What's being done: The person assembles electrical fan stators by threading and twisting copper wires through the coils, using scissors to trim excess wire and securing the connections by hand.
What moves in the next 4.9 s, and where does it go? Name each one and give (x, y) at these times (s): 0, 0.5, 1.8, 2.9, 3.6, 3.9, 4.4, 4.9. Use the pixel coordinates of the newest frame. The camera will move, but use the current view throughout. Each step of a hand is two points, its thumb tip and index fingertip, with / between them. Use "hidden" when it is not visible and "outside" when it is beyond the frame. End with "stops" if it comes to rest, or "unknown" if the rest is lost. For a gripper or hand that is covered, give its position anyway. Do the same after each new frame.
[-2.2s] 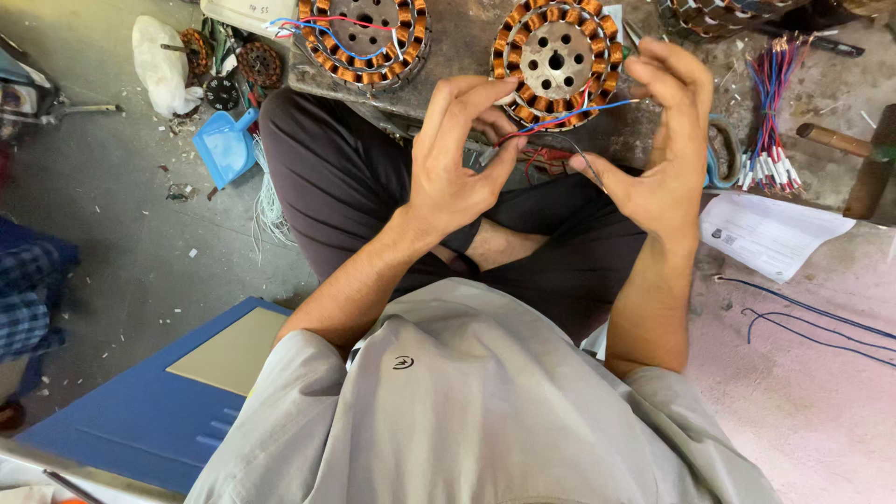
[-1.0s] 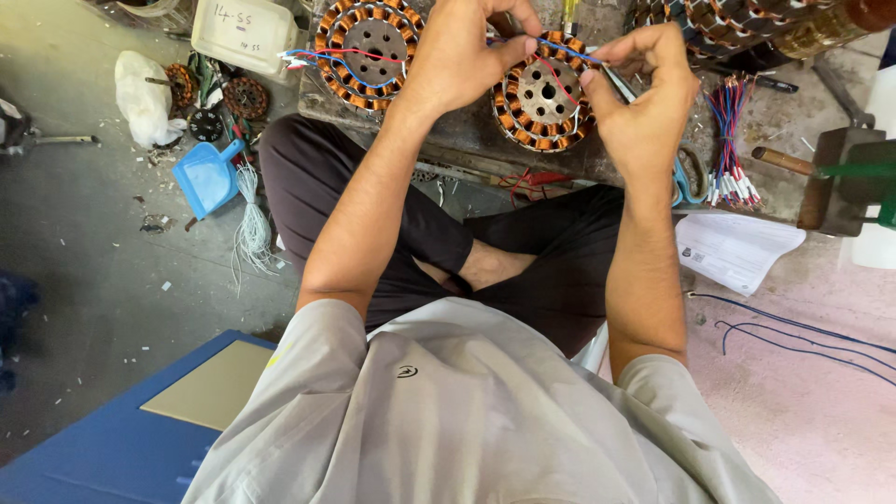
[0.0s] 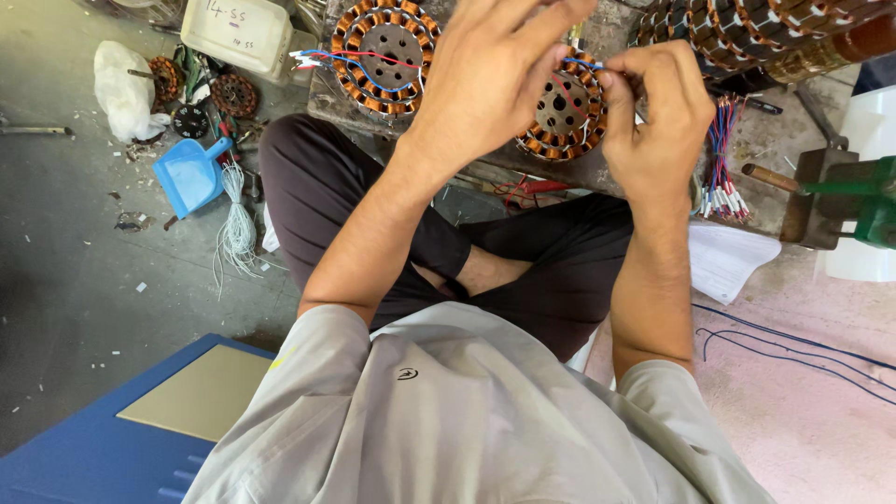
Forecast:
copper-wound fan stator: (559, 102) (559, 102) (553, 95) (524, 86) (534, 103) (545, 116) (550, 126) (536, 128)
red and blue lead wires: (574, 60) (577, 101) (527, 49) (528, 93) (512, 108) (534, 119) (525, 109) hidden
left hand: (556, 54)/(583, 2) (562, 95)/(587, 75) (555, 117)/(577, 94) (517, 62)/(512, 56) (530, 132)/(538, 106) (528, 149)/(552, 126) (546, 140)/(549, 129) (539, 131)/(542, 119)
right hand: (615, 73)/(619, 73) (597, 85)/(614, 91) (596, 87)/(599, 113) (543, 197)/(555, 190) (581, 174)/(575, 152) (594, 185)/(596, 164) (604, 183)/(609, 166) (607, 177)/(611, 163)

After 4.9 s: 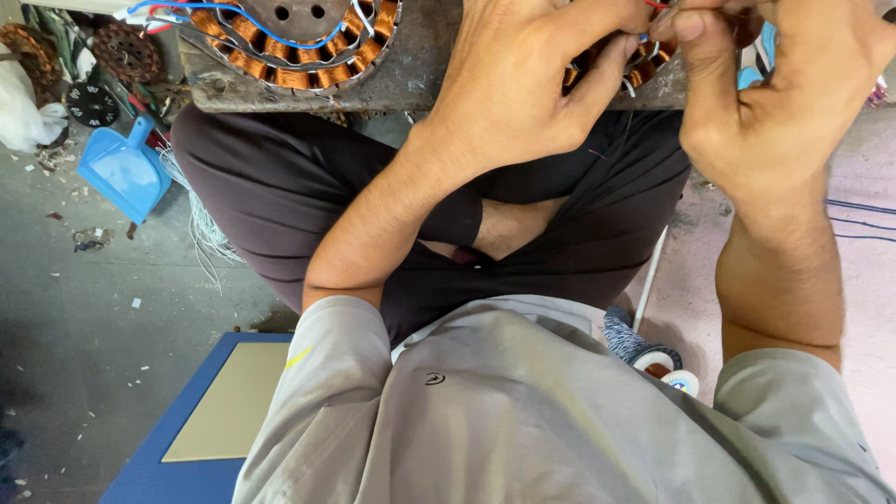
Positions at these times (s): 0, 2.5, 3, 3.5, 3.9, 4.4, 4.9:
copper-wound fan stator: (623, 42) hidden hidden hidden (571, 79) (580, 54) (585, 19)
right hand: (706, 74)/(710, 50) (713, 60)/(703, 77) (700, 80)/(699, 77) (711, 61)/(704, 70) (664, 78)/(669, 80) (668, 88)/(667, 74) (692, 48)/(692, 42)

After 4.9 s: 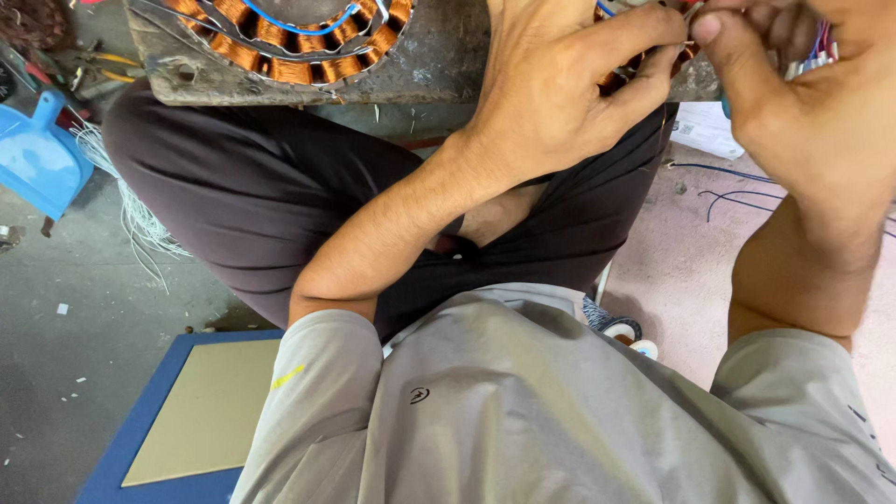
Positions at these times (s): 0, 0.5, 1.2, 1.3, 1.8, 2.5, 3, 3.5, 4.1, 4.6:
right hand: (722, 49)/(723, 43) (722, 52)/(721, 48) (721, 86)/(714, 75) (724, 76)/(718, 64) (723, 69)/(720, 58) (716, 84)/(713, 73) (717, 81)/(719, 70) (711, 86)/(711, 75) (722, 78)/(719, 57) (713, 85)/(724, 69)

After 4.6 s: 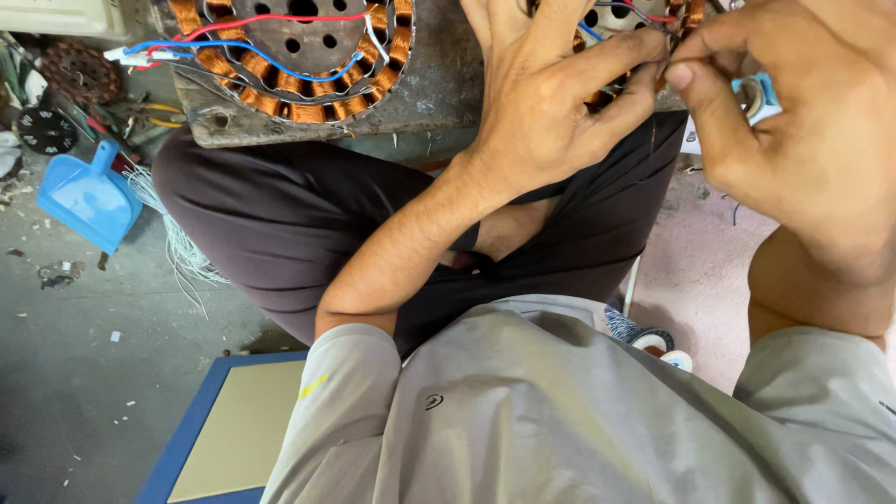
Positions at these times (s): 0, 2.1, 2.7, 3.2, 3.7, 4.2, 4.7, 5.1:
copper-wound fan stator: (620, 17) hidden hidden (669, 45) outside outside stops
red and blue lead wires: (592, 28) hidden hidden (665, 42) (610, 9) outside (601, 5) (620, 23)
blue-handled scissors: (753, 92) (701, 195) (699, 196) (800, 97) (778, 67) stops
right hand: (694, 83)/(701, 68) (736, 255)/(651, 260) (733, 249)/(652, 260) (734, 153)/(768, 123) (735, 48)/(711, 57) (711, 44)/(694, 36) (703, 55)/(719, 26) (712, 56)/(730, 44)

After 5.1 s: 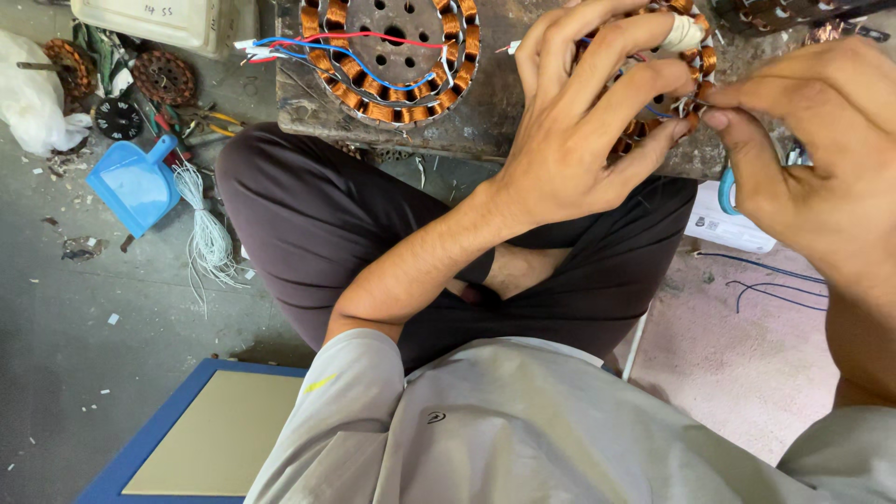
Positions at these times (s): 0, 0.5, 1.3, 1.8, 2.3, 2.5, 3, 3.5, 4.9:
copper-wound fan stator: (638, 63) (640, 68) (638, 66) (646, 70) (652, 71) (652, 73) (652, 76) (645, 73) (655, 77)
red and blue lead wires: (637, 87) (611, 78) (591, 93) (590, 95) (618, 93) (638, 96) (647, 105) (631, 93) (676, 117)
left hand: (671, 128)/(684, 87) (660, 135)/(689, 113) (648, 147)/(680, 131) (661, 142)/(668, 134) (637, 134)/(673, 109) (634, 144)/(664, 121) (646, 168)/(658, 142) (656, 155)/(666, 135) (663, 124)/(679, 96)
right hand: (712, 128)/(726, 119) (701, 132)/(708, 135) (705, 139)/(717, 140) (717, 136)/(702, 161) (650, 198)/(626, 189) (687, 150)/(681, 148) (702, 129)/(698, 121) (708, 142)/(707, 136) (681, 144)/(682, 139)

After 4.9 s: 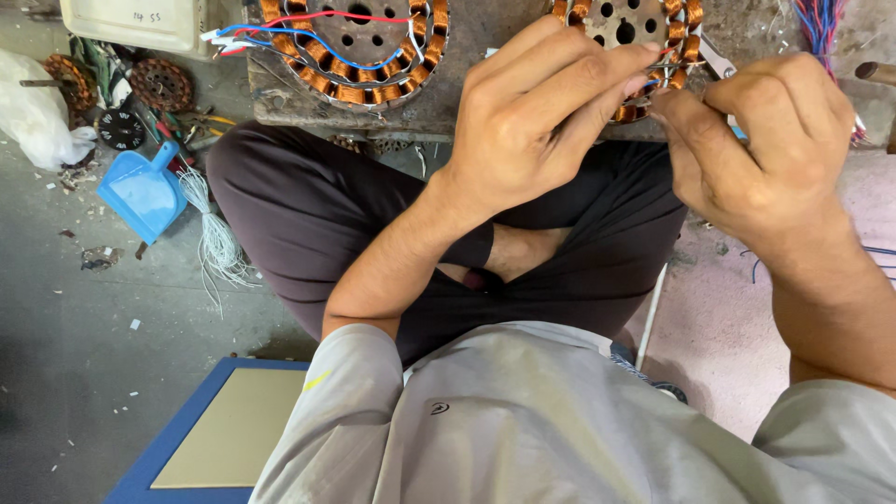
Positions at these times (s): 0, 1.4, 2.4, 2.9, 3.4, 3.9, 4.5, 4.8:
copper-wound fan stator: (624, 32) (637, 31) (639, 50) (637, 56) (635, 61) stops
red and blue lead wires: (651, 74) (652, 53) (664, 52) (664, 52) (574, 56) (582, 59) stops
left hand: (640, 83)/(651, 49) (643, 116)/(654, 92) (634, 122)/(649, 102) (634, 121)/(652, 99) (634, 123)/(656, 97) (639, 126)/(656, 105) (634, 130)/(654, 105) (633, 132)/(658, 106)
right hand: (670, 104)/(668, 98) (710, 116)/(707, 108) (716, 99)/(701, 86) (707, 107)/(686, 91) (703, 147)/(677, 122) (731, 119)/(691, 109) (696, 129)/(704, 119) (687, 133)/(704, 124)

